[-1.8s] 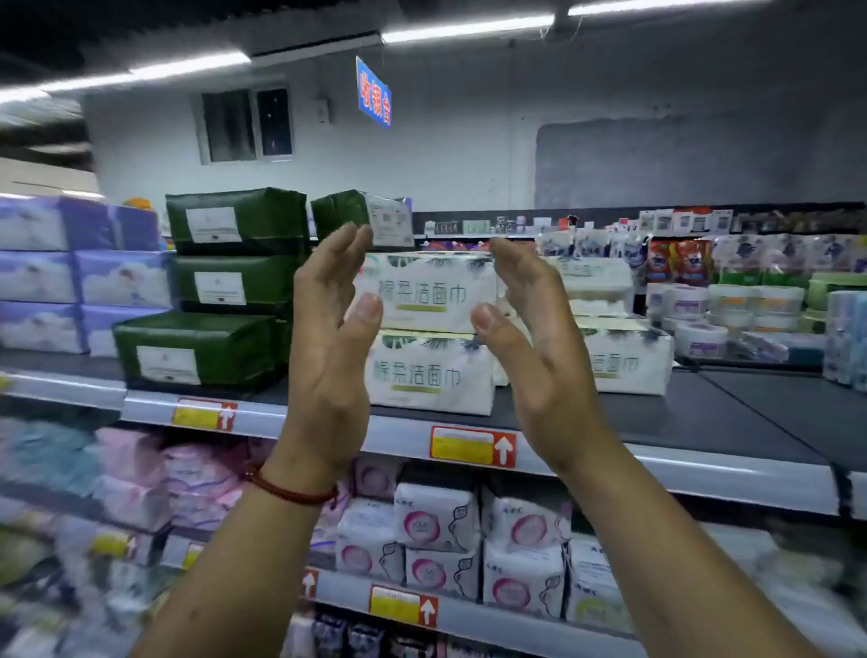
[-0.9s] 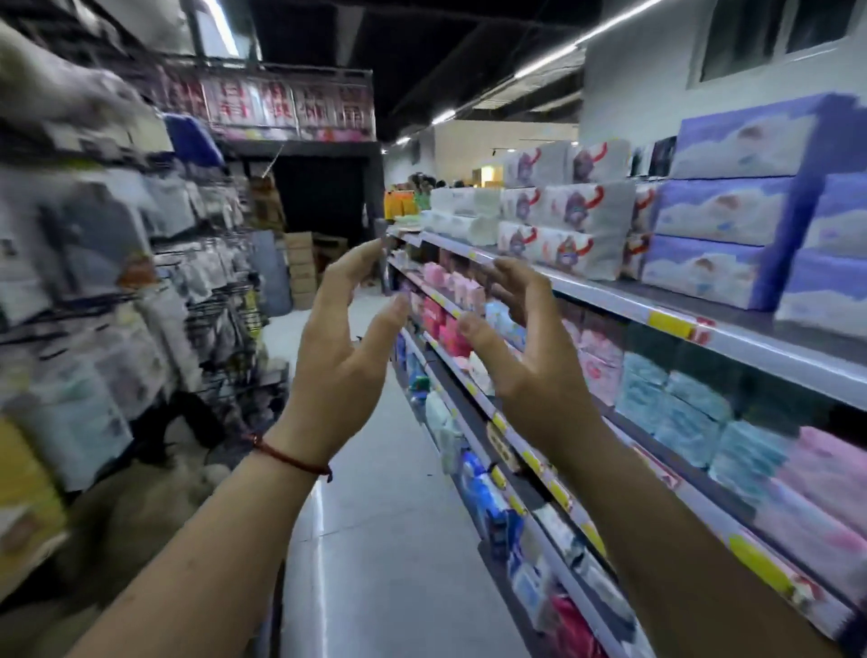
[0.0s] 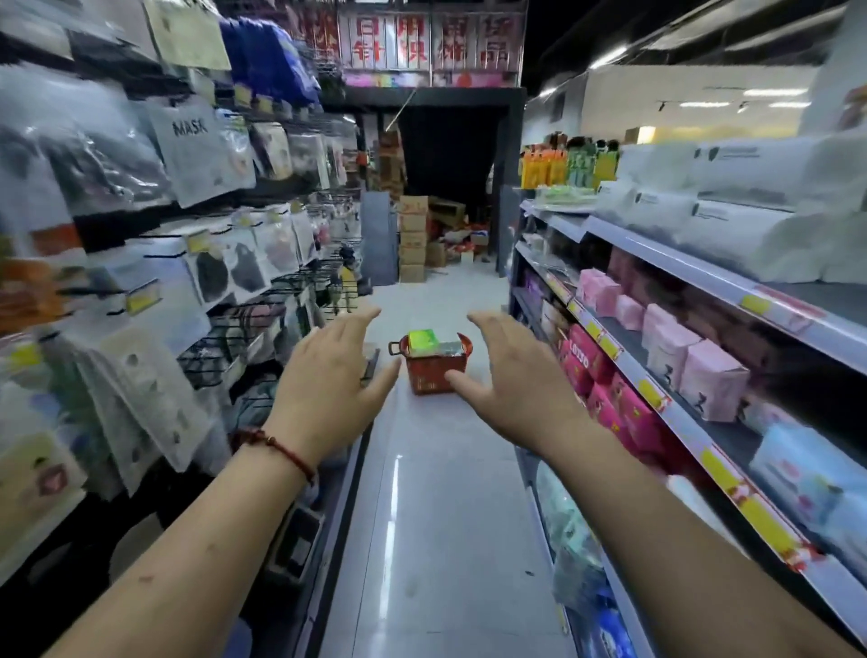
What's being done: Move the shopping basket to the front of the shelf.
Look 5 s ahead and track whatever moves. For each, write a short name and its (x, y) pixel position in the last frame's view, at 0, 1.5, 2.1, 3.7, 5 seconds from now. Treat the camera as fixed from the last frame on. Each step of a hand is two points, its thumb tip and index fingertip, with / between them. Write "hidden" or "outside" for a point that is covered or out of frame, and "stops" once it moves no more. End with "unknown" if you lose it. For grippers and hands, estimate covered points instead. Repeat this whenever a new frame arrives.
red shopping basket: (435, 369) (435, 369) (435, 369) (437, 369) (391, 354)
left hand: (397, 357)/(376, 310) (408, 265)/(401, 265) (413, 269)/(408, 273) (405, 347)/(396, 350) unknown
right hand: (448, 370)/(468, 315) (426, 267)/(435, 263) (445, 273)/(454, 272) (459, 335)/(463, 339) (379, 294)/(378, 298)

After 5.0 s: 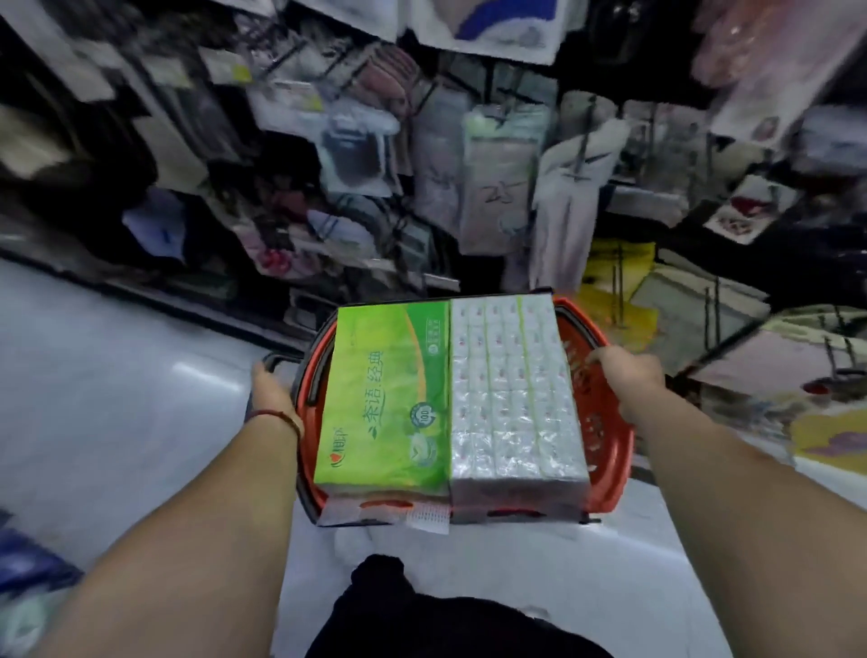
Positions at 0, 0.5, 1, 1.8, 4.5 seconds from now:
red shopping basket: (463, 418) (153, 386) outside outside outside
right hand: (582, 358)/(600, 366) (215, 280)/(234, 279) outside outside outside

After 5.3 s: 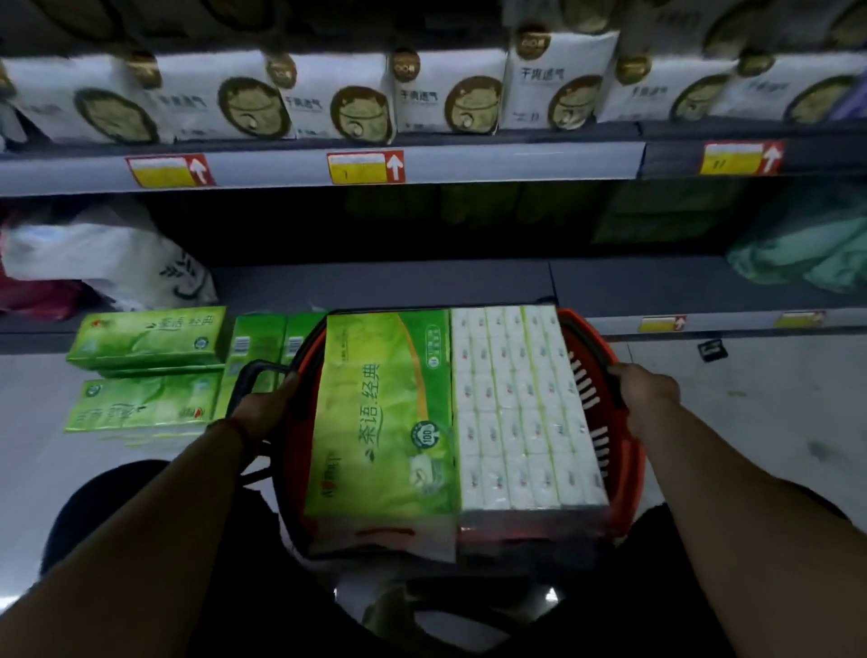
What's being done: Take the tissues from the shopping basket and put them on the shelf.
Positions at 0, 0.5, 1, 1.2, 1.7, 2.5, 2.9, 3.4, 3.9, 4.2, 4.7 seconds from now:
white and green pocket tissue multipack: (523, 411) (523, 411) (523, 411) (527, 412) (531, 420) (515, 341) (362, 267) (414, 290) (428, 299) (432, 297) (474, 231)
left hand: (299, 375)/(297, 414) (295, 419)/(292, 432) (314, 389)/(317, 365) (346, 366)/(348, 327) (467, 384)/(460, 343) (430, 240)/(439, 242) (275, 251)/(299, 268) (291, 256)/(341, 283) (310, 248)/(345, 256) (322, 273)/(354, 275) (407, 266)/(388, 224)
right hand: (605, 370)/(616, 389) (601, 429)/(616, 424) (561, 352)/(568, 374) (540, 355)/(549, 379) (540, 376)/(526, 380) (545, 246)/(514, 266) (557, 230)/(499, 248) (505, 268)/(485, 294) (531, 260)/(507, 292) (536, 252)/(519, 276) (454, 209)/(558, 125)

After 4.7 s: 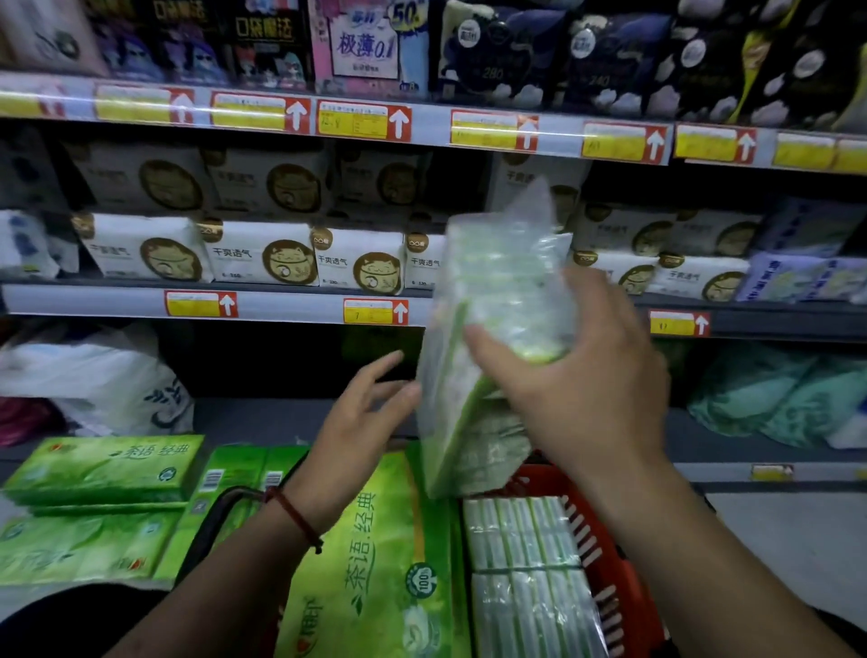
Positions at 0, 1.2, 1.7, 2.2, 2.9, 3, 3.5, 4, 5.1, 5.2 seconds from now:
white and green pocket tissue multipack: (490, 346) (396, 421) (409, 406) (412, 394) (482, 397) (509, 398) (625, 401) (650, 429) (644, 406) (645, 410)
left hand: (420, 383)/(401, 351) (299, 386)/(330, 386) (327, 389)/(332, 370) (285, 368)/(303, 350) (414, 418)/(419, 372) (447, 404)/(451, 375) (566, 392)/(567, 380) (607, 425)/(599, 422) (594, 410)/(581, 398) (579, 404)/(570, 390)
right hand: (475, 328)/(547, 279) (501, 387)/(482, 404) (505, 407)/(506, 383) (523, 384)/(510, 383) (572, 422)/(570, 399) (598, 425)/(595, 402) (698, 423)/(695, 405) (704, 453)/(716, 448) (649, 409)/(669, 388) (635, 405)/(654, 379)

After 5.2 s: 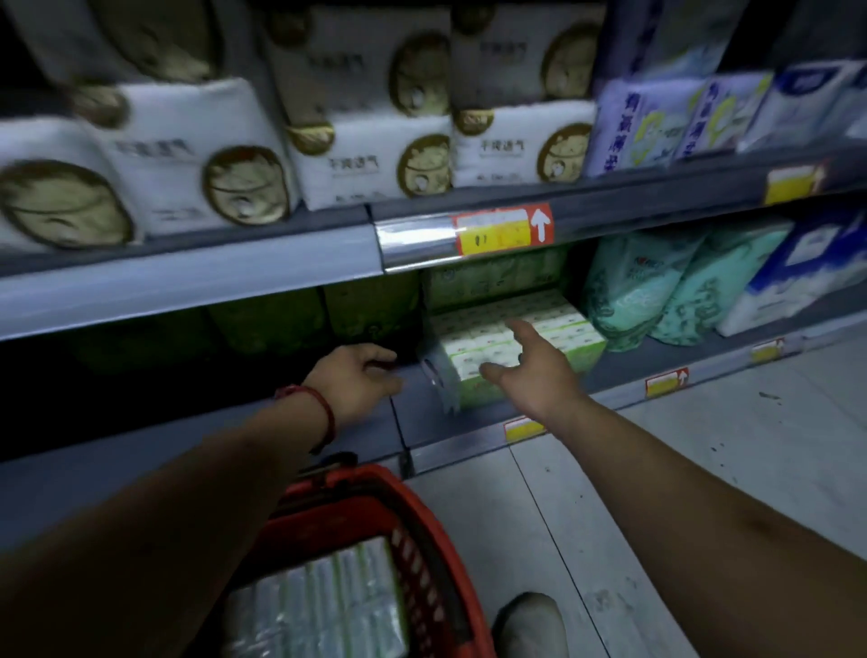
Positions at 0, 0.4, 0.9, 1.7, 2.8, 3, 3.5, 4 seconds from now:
left hand: (403, 380)/(396, 359) (156, 494)/(167, 427) outside outside outside outside outside outside
right hand: (482, 362)/(508, 316) (221, 501)/(270, 384) outside/(122, 638) outside/(75, 636) outside outside/(43, 515) outside/(73, 479) outside/(30, 489)

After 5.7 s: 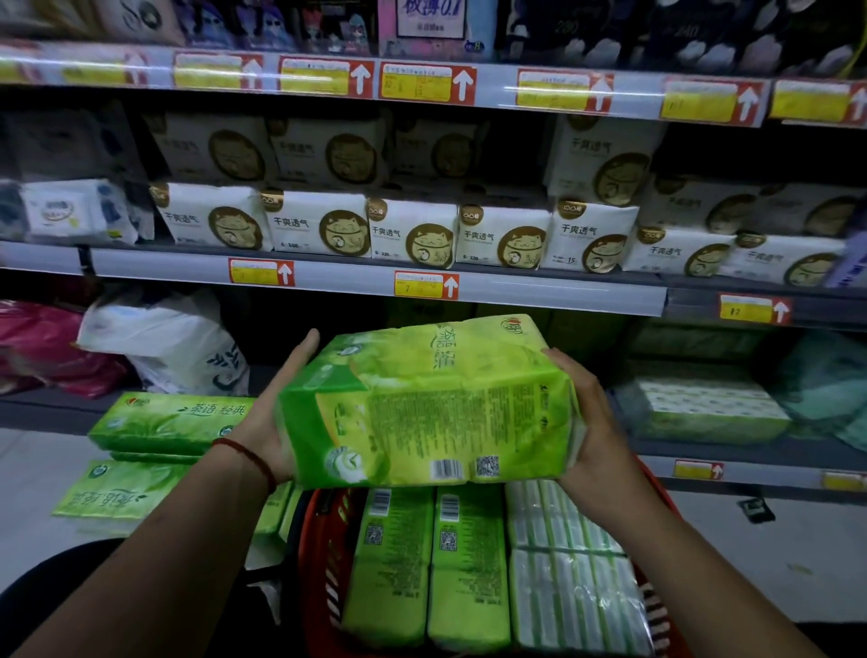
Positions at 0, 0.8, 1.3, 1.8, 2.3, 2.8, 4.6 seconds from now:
green tissue pack with carry handle: (431, 403) (442, 345) (497, 382) (496, 393) (509, 387) (588, 345) (600, 350)
left hand: (328, 336)/(372, 367) (359, 350)/(383, 345) (413, 359)/(438, 390) (460, 421)/(449, 371) (461, 354)/(467, 353) (547, 333)/(518, 340) (572, 355)/(560, 355)
right hand: (518, 432)/(546, 350) (541, 365)/(502, 361) (550, 396)/(540, 366) (518, 403)/(533, 363) (528, 414)/(559, 364) (630, 354)/(631, 323) (629, 326)/(625, 343)

